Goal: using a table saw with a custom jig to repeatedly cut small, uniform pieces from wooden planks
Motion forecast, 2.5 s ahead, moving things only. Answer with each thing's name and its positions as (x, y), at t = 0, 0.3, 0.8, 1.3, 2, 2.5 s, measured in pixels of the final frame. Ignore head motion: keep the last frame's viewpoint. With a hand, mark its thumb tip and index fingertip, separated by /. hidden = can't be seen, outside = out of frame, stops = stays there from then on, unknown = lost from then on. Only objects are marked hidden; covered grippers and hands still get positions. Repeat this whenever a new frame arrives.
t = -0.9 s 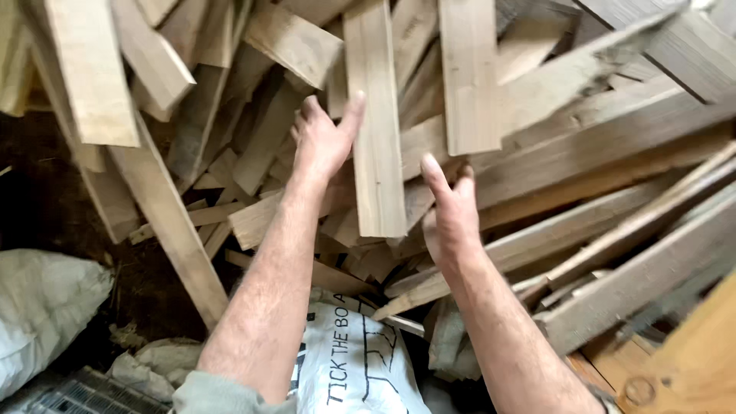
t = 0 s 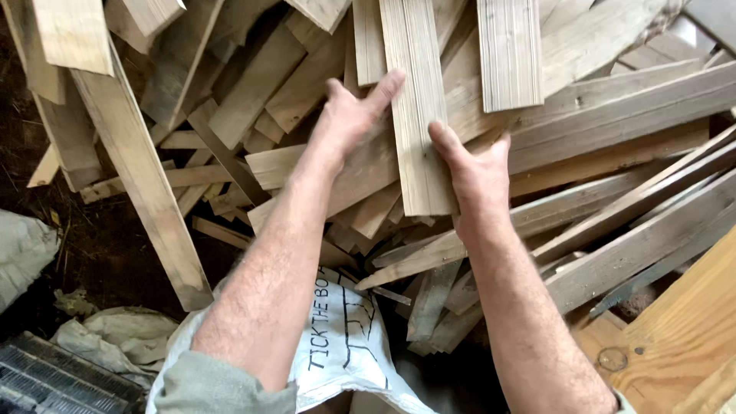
bundle of wooden planks: (443, 115) (450, 158) (445, 229) (470, 228) (603, 252) outside
left hand: (397, 74)/(323, 80) (415, 116)/(347, 127) (367, 172)/(399, 184) (421, 196)/(413, 174) (531, 174)/(545, 149) unknown
right hand: (432, 124)/(502, 122) (460, 167)/(497, 142) (439, 285)/(508, 246) (504, 232)/(571, 167) (629, 177)/(649, 180) outside

